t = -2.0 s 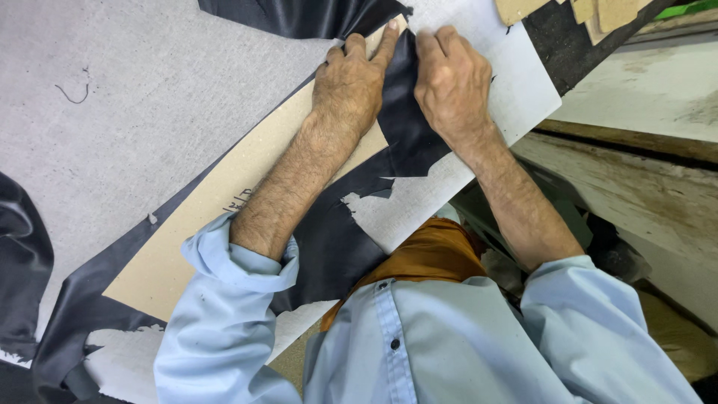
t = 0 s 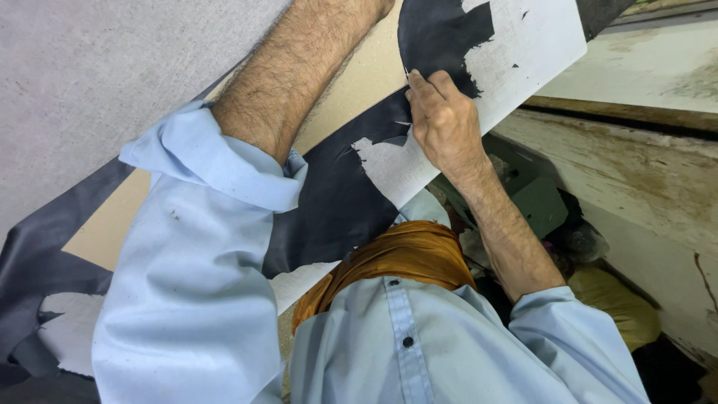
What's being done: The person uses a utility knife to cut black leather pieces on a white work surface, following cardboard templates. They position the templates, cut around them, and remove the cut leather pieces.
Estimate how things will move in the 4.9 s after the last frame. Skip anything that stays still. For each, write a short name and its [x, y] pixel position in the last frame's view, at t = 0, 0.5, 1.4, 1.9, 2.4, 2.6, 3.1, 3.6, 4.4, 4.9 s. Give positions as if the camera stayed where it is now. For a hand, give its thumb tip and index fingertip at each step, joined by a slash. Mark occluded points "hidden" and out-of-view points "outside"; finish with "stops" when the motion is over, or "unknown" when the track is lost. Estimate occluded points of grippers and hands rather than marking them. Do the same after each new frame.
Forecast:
teal utility knife: [407, 76] [407, 90] [403, 56] [314, 216] [203, 133] [139, 129] [137, 138] [284, 44] [357, 18] outside
right hand: [412, 92]/[413, 72] [414, 109]/[415, 92] [401, 62]/[405, 53] [292, 201]/[281, 199] [191, 139]/[181, 130] [117, 180]/[101, 180] [125, 201]/[91, 200] [229, 92]/[204, 94] [280, 74]/[266, 63] [333, 31]/[326, 12]

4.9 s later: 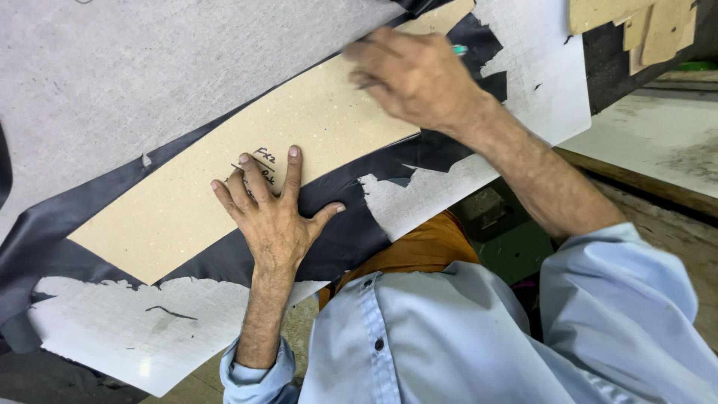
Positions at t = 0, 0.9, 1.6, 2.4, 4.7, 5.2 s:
teal utility knife: [458, 50] [467, 43] [486, 44] [345, 60] hidden hidden
left hand: [344, 209]/[296, 151] [341, 204]/[295, 153] [358, 195]/[302, 149] [409, 183]/[356, 130] unknown
right hand: [363, 70]/[360, 53] [444, 38]/[453, 3] [487, 56]/[494, 29] [277, 112]/[260, 98] [149, 219]/[144, 208] [191, 254]/[180, 244]

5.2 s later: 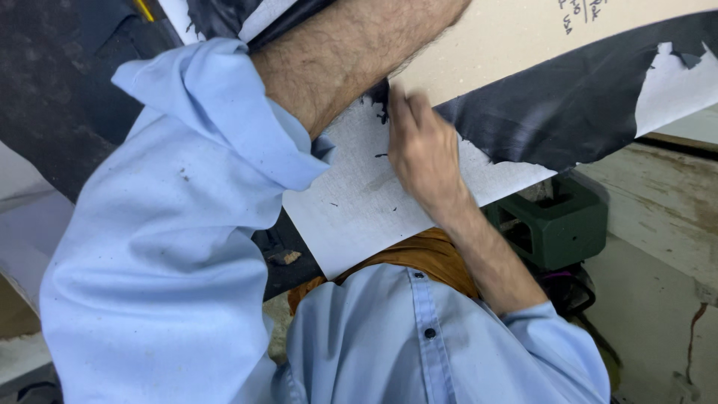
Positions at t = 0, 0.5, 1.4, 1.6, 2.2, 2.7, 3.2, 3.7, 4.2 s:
teal utility knife: hidden [497, 195] [607, 200] [654, 168] [655, 119] [646, 82] [642, 90] [637, 99] [652, 89]
long curved cardboard template: [527, 34] [527, 34] [527, 34] [527, 34] [529, 63] [524, 101] [525, 98] [512, 105] [521, 92]
long black leather panel: [494, 101] [494, 101] [494, 101] [494, 101] [494, 101] [494, 101] [494, 101] [494, 101] outside
triangular black leather offcut: [561, 107] [561, 107] [541, 140] [549, 137] [716, 15] stops
right hand: [399, 116]/[399, 97] [486, 193]/[495, 178] [535, 203]/[539, 187] [641, 163]/[640, 156] [652, 100]/[678, 83] [605, 78]/[676, 41] [598, 86]/[662, 52] [599, 89]/[672, 50] [609, 80]/[675, 43]

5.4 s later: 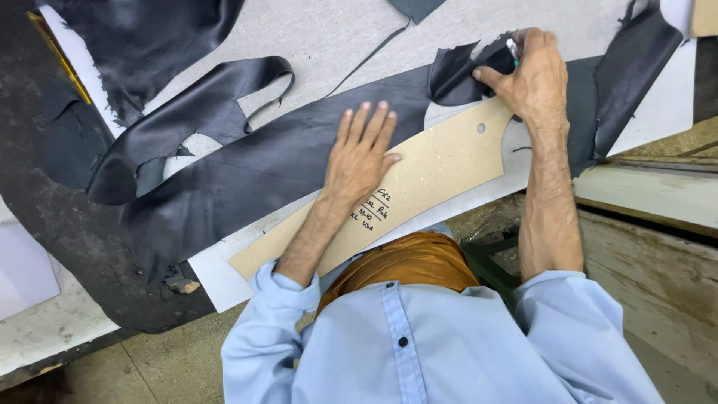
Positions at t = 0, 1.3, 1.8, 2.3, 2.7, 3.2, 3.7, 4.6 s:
teal utility knife: [513, 52] hidden [508, 113] [507, 148] [486, 177] [448, 183] [451, 180] [455, 184]
long curved cardboard template: [409, 180] [409, 180] [416, 152] [411, 164] [340, 151] [326, 150] [336, 162] [383, 181]
long black leather panel: [286, 157] [332, 123] [318, 127] [332, 101] [332, 101] [332, 101] [349, 107] [387, 124]
small black leather scrap: [462, 70] hidden hidden hidden hidden outside stops
left hand: [400, 157]/[387, 111] [354, 156]/[314, 106] [363, 160]/[320, 117] [380, 194]/[349, 161] [305, 144]/[294, 114] [308, 168]/[278, 107] [287, 171]/[263, 152] [297, 260]/[288, 243]
right hand: [482, 73]/[517, 46] [408, 58]/[417, 34] [480, 114]/[499, 89] [482, 143]/[502, 122] [461, 150]/[477, 130] [426, 171]/[434, 162] [426, 173]/[438, 166] [429, 174]/[441, 168]

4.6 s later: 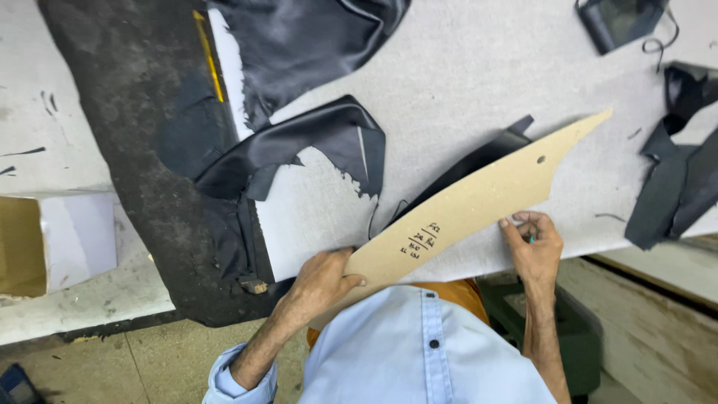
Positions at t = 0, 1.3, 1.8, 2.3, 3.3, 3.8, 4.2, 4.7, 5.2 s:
teal utility knife: [530, 237] [530, 236] [528, 235] [520, 229] [715, 217] [538, 237] [557, 199] [556, 211] [546, 231]
long curved cardboard template: [454, 219] hidden outside stops
long black leather panel: [471, 166] hidden outside stops
triangular black leather offcut: [676, 185] [676, 185] [676, 185] [676, 185] [662, 185] [527, 167] [497, 161] [495, 161] [474, 189]
right hand: [504, 222]/[515, 218] [510, 220]/[511, 221] [509, 220]/[510, 221] [499, 217]/[506, 211] [711, 193]/[714, 190] [532, 231]/[536, 210] [533, 202]/[561, 193] [537, 205]/[547, 207] [523, 227]/[535, 219]

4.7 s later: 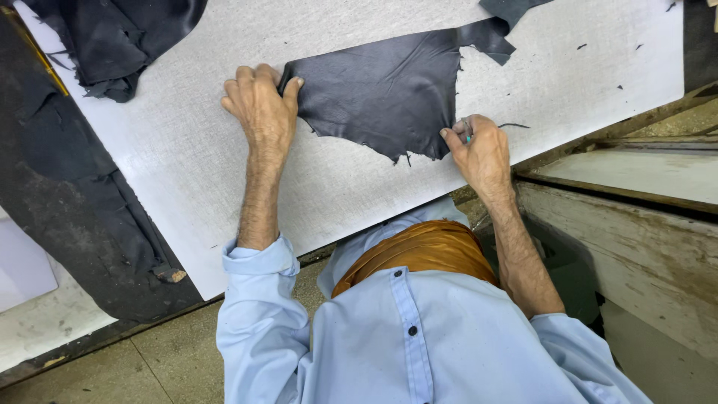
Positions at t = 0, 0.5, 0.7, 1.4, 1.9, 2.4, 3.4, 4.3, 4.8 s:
teal utility knife: [468, 134] [459, 157] [472, 167] [469, 117] [487, 197] [513, 208] [693, 161] outside outside
triangular black leather offcut: [381, 95] [361, 128] [358, 132] [366, 126] stops
left hand: [300, 84]/[277, 75] [304, 152]/[262, 122] [421, 155]/[373, 102] [348, 137]/[295, 95] [364, 172]/[322, 124] [407, 122]/[373, 71] [387, 123]/[357, 84] [384, 125]/[359, 85] [395, 116]/[361, 81]
right hand: [448, 132]/[459, 133] [437, 158]/[446, 147] [448, 159]/[456, 149] [387, 128]/[404, 67] [411, 181]/[425, 143] [494, 208]/[492, 208] [666, 136]/[654, 148] outside unknown

